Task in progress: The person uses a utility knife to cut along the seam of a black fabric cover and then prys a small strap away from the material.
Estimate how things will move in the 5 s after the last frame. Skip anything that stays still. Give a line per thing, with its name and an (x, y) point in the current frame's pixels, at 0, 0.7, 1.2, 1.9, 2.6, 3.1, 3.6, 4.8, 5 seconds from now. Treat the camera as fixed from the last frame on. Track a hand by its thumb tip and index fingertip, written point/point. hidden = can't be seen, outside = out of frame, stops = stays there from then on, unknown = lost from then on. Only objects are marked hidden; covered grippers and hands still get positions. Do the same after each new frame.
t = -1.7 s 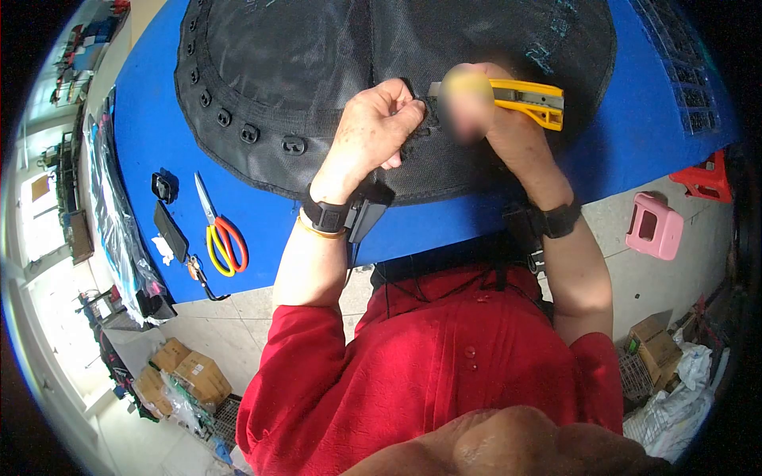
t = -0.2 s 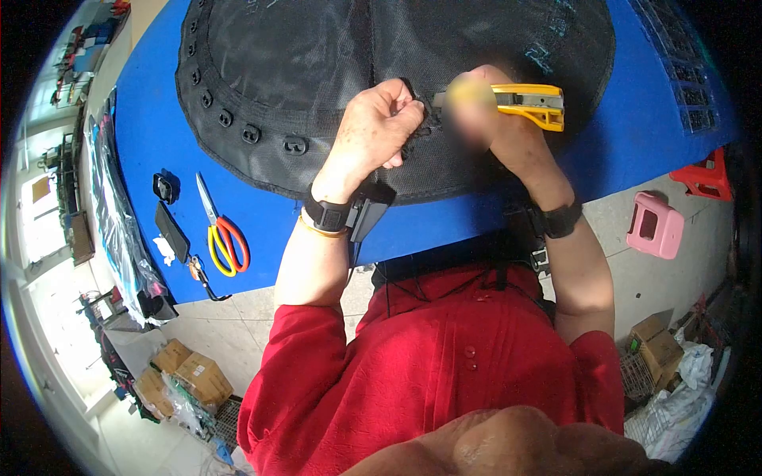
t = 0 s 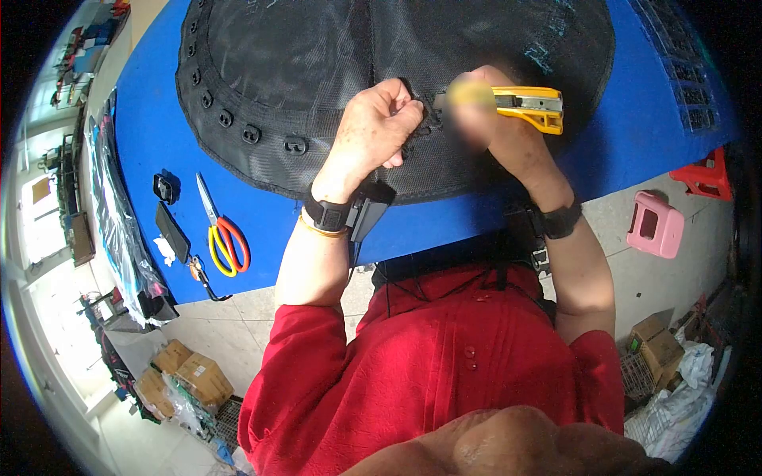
right hand: (459, 105)/(458, 104) (466, 124)/(468, 116) (467, 113)/(465, 106) (451, 95)/(450, 88) (452, 105)/(451, 98) (460, 121)/(462, 112) (462, 123)/(464, 115) (452, 105)/(451, 97) (456, 108)/(455, 100)

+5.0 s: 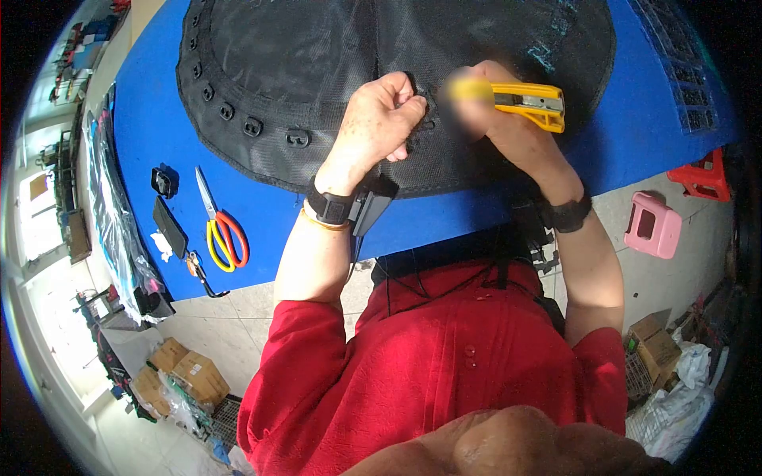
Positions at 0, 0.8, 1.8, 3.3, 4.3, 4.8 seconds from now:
yellow utility knife: (507, 99) (512, 113) (510, 110) (504, 93) (514, 117) (531, 112)
right hand: (463, 102)/(462, 94) (468, 120)/(471, 109) (463, 109)/(461, 101) (456, 91)/(455, 82) (469, 118)/(470, 111) (479, 121)/(477, 112)

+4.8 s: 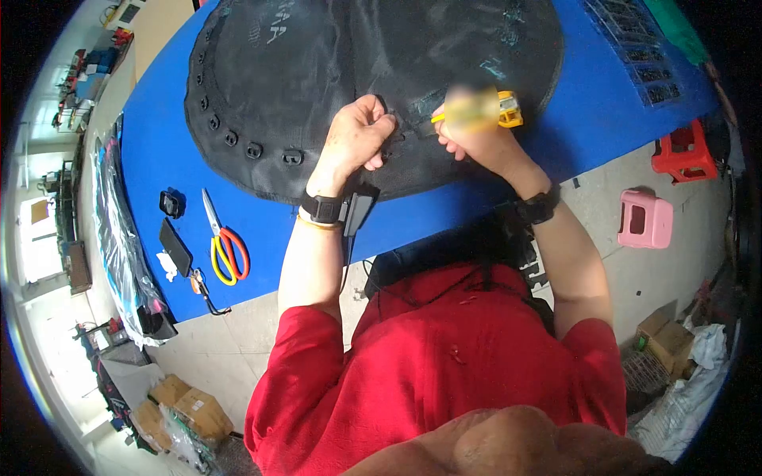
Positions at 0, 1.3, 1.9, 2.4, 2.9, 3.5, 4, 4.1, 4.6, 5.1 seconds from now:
yellow utility knife: (482, 112) (513, 145) (506, 159) (501, 163) (506, 158) stops
small black fabric strap: (387, 106) (417, 153) (414, 151) (417, 153) (422, 157) (413, 160) (405, 162) stops
left hand: (394, 117)/(381, 125) (421, 156)/(400, 147) (417, 155)/(397, 146) (421, 158)/(410, 154) (419, 169)/(402, 151) (434, 180)/(444, 155) (418, 183)/(443, 150) (421, 182)/(448, 148) (422, 189)/(439, 158) (423, 193)/(434, 157)
right hand: (439, 126)/(437, 120) (476, 152)/(475, 149) (464, 157)/(464, 145) (465, 163)/(466, 153) (468, 167)/(467, 160) (471, 164)/(467, 156) (472, 165)/(467, 156) (472, 164)/(467, 157) (472, 166)/(469, 161) (475, 156)/(472, 150)

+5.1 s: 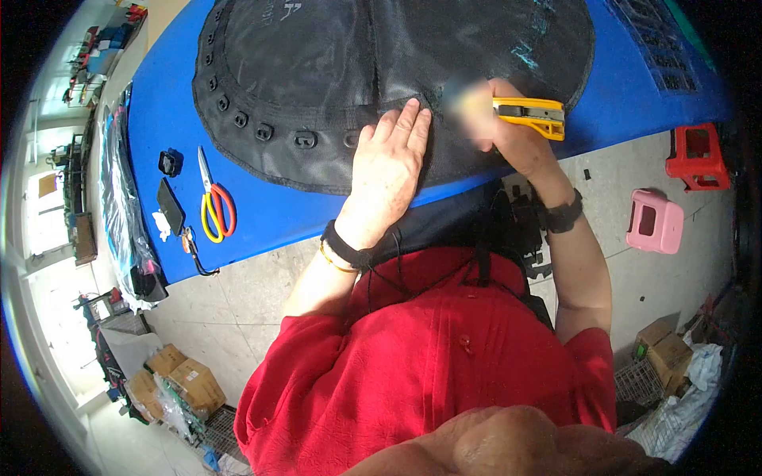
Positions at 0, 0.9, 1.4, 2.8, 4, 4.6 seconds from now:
yellow utility knife: (508, 111) (486, 100) (490, 103) (499, 105) (488, 96) (490, 99)
right hand: (469, 108)/(466, 103) (446, 95)/(446, 86) (451, 100)/(447, 91) (458, 101)/(457, 95) (448, 92)/(447, 86) (449, 100)/(450, 94)

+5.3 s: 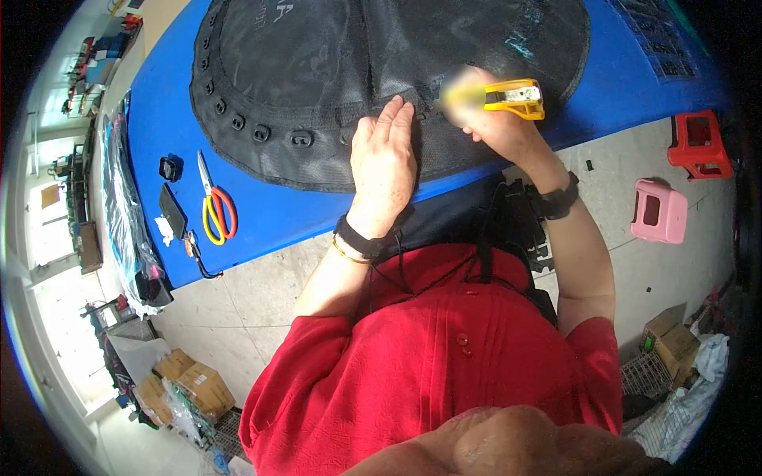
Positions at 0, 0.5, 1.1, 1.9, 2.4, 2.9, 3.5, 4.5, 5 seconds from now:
yellow utility knife: (494, 96) (484, 82) (480, 82) (488, 92) (495, 96) (495, 96) (479, 82) (483, 85) (485, 89)
right hand: (450, 105)/(452, 101) (445, 86)/(442, 79) (441, 84)/(437, 80) (446, 97)/(448, 93) (451, 108)/(449, 101) (452, 106)/(449, 100) (437, 83)/(436, 75) (444, 90)/(443, 86) (442, 91)/(439, 85)

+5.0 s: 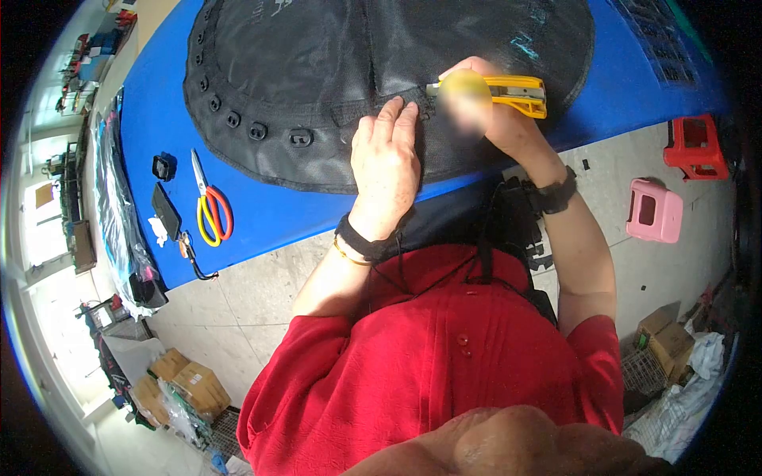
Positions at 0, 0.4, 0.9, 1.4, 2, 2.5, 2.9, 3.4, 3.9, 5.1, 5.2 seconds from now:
left hand: (402, 130)/(413, 105) (402, 131)/(413, 106) (402, 129)/(412, 106) (397, 128)/(406, 111) (394, 122)/(402, 110) stops
right hand: (448, 91)/(444, 85) (451, 94)/(449, 89) (457, 104)/(453, 98) (456, 101)/(457, 99) (457, 98)/(454, 87) (450, 99)/(446, 87) (452, 101)/(450, 91) (454, 106)/(452, 100) (448, 95)/(446, 84) (452, 102)/(450, 95) (452, 100)/(451, 94)

